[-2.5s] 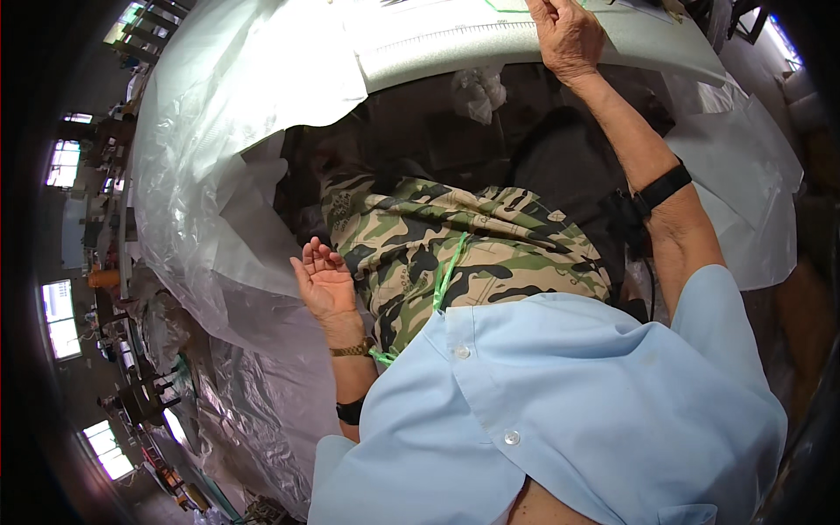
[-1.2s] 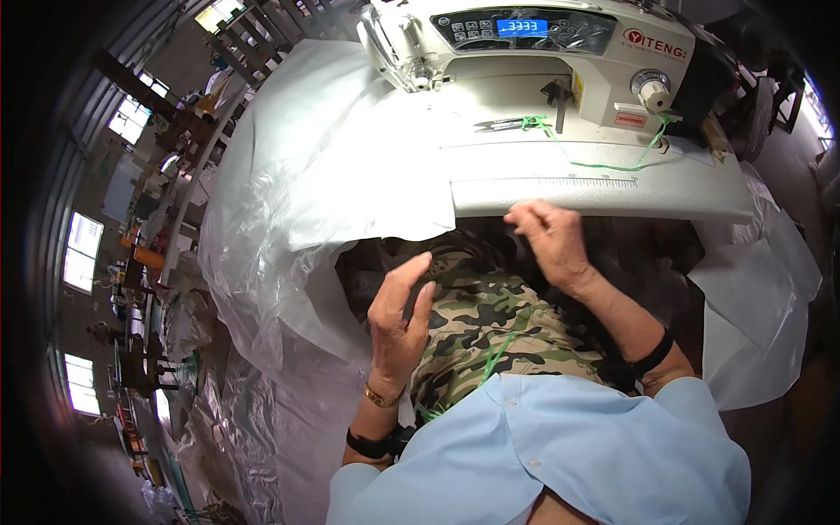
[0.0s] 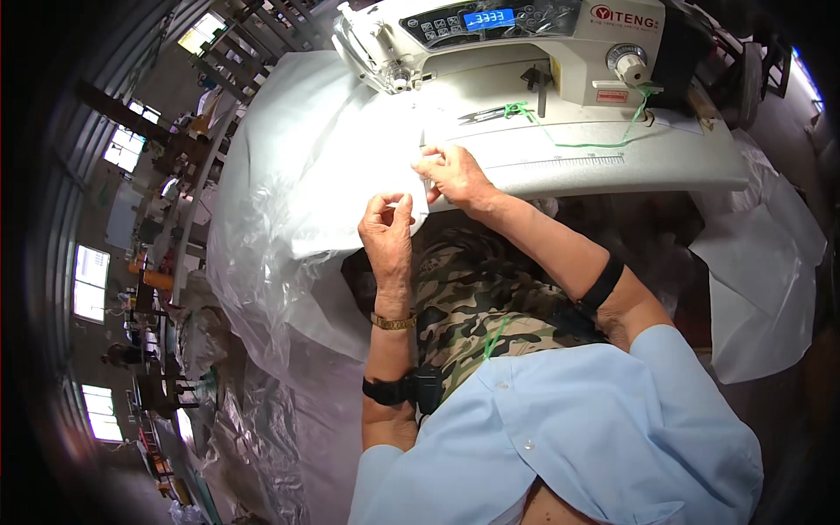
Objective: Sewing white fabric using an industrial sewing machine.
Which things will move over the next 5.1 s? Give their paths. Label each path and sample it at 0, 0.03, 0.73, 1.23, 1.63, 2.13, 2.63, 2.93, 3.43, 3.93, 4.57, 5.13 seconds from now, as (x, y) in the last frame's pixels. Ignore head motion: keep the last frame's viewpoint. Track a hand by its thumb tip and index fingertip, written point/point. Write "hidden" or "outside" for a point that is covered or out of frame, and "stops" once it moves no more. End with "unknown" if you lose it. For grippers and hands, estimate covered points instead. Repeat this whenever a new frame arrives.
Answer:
white fabric with clear plastic layer: (315, 184) (314, 182) (316, 181) (312, 182) (316, 183) (316, 185) (318, 185) (318, 184) (315, 190) (314, 193) (311, 200) (313, 204)
left hand: (410, 195)/(409, 199) (409, 195)/(408, 199) (401, 183)/(400, 189) (389, 184)/(385, 197) (394, 188)/(397, 193) (418, 196)/(418, 197) (441, 208)/(441, 206) (446, 218)/(444, 202) (365, 237)/(366, 221) (452, 251)/(447, 247) (437, 201)/(447, 199) (436, 217)/(442, 218)
right hand: (412, 164)/(417, 173) (410, 163)/(414, 171) (404, 166)/(410, 172) (415, 167)/(421, 169) (418, 160)/(428, 163) (435, 192)/(449, 198) (439, 188)/(446, 208) (434, 187)/(443, 210) (450, 202)/(458, 219) (465, 223)/(469, 219) (462, 224)/(470, 224) (436, 196)/(459, 209)

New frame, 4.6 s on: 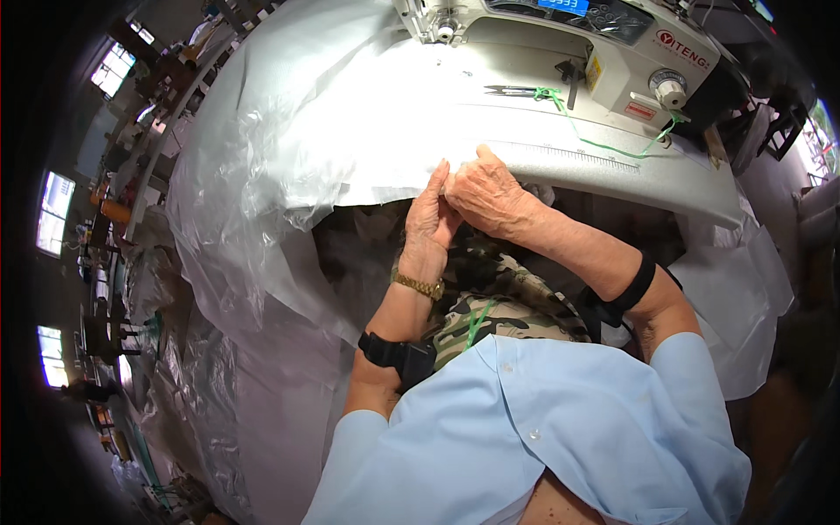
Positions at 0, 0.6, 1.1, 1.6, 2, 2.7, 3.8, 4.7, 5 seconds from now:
white fabric with clear plastic layer: (299, 138) (299, 143) (310, 119) (314, 111) (300, 109) (290, 115) stops
left hand: (440, 165)/(449, 166) (438, 181)/(443, 184) (446, 198)/(445, 177) (427, 183)/(431, 182) (405, 164)/(413, 160) (435, 100)/(428, 100) (431, 88)/(422, 86) (414, 94)/(422, 89) (420, 91)/(422, 90)
right hand: (463, 194)/(472, 197) (442, 159)/(462, 179) (433, 155)/(437, 173) (442, 124)/(458, 121) (434, 113)/(442, 103) (449, 102)/(447, 99) (444, 92)/(447, 84) (455, 98)/(450, 97) (449, 90)/(450, 91)

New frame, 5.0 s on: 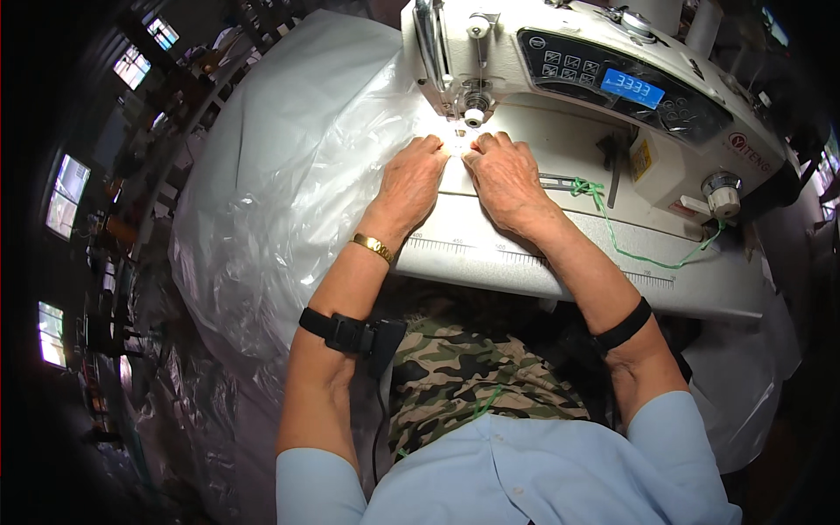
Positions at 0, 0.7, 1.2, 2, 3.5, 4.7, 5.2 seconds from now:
white fabric with clear plastic layer: (295, 190) (300, 209) (292, 201) (353, 160) (310, 245) (302, 278) (304, 290)
left hand: (439, 164)/(442, 160) (443, 156)/(448, 153) (419, 155)/(435, 141) (360, 135)/(374, 110) (226, 279)/(221, 279) (410, 325)/(401, 294) (423, 359)/(421, 351)
right hand: (473, 166)/(474, 164) (481, 164)/(477, 157) (484, 166)/(480, 157) (491, 170)/(487, 165) (469, 199)/(470, 182) (416, 376)/(418, 385) (422, 399)/(429, 391)

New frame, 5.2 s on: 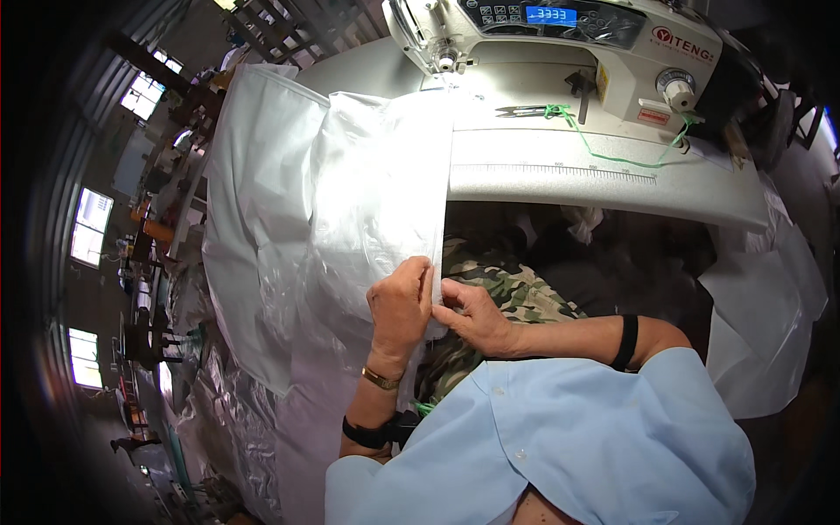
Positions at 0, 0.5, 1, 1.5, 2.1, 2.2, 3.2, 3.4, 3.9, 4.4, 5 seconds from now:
white fabric with clear plastic layer: (328, 217) (327, 227) (324, 213) (340, 190) (328, 173) (325, 177) (341, 205) (354, 203) (358, 204) (349, 216) (351, 224)
left hand: (432, 272)/(429, 265) (425, 280)/(425, 277) (413, 292)/(410, 267) (432, 263)/(435, 244) (437, 152)/(436, 149) (437, 148)/(437, 142) (371, 167)/(352, 154) (373, 167)/(355, 153) (388, 217)/(373, 205) (336, 258)/(333, 259) (453, 300)/(452, 288)
right hand: (432, 310)/(440, 307) (457, 282)/(455, 276) (446, 136)/(456, 117) (439, 152)/(447, 119) (449, 144)/(442, 128) (458, 140)/(443, 124) (439, 240)/(453, 238) (459, 258)/(452, 269) (485, 269)/(474, 277) (484, 275)/(477, 289) (461, 316)/(452, 315)

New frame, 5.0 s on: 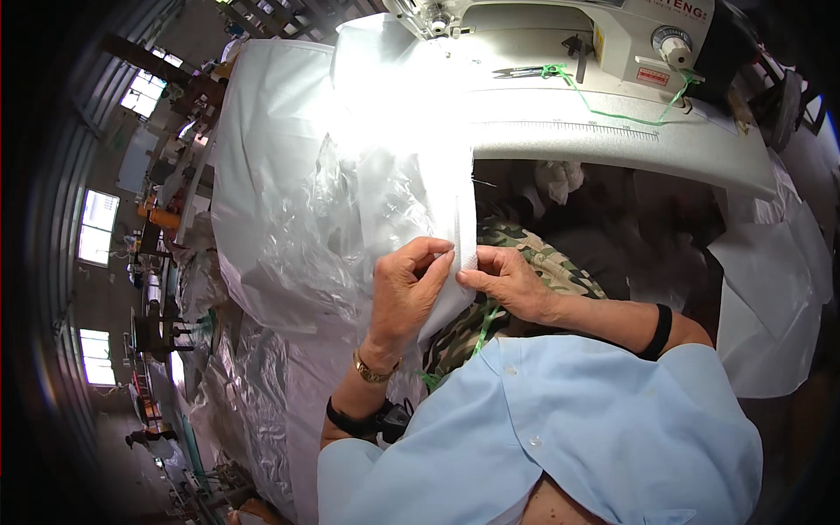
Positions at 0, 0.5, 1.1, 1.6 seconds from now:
white fabric with clear plastic layer: (348, 184) (346, 189) (336, 162) (329, 190)
left hand: (452, 257)/(451, 244) (461, 261)/(458, 262) (388, 246)/(391, 247) (435, 275)/(431, 273)
right hand: (462, 275)/(453, 275) (459, 302)/(465, 298) (381, 227)/(372, 218) (462, 149)/(443, 143)

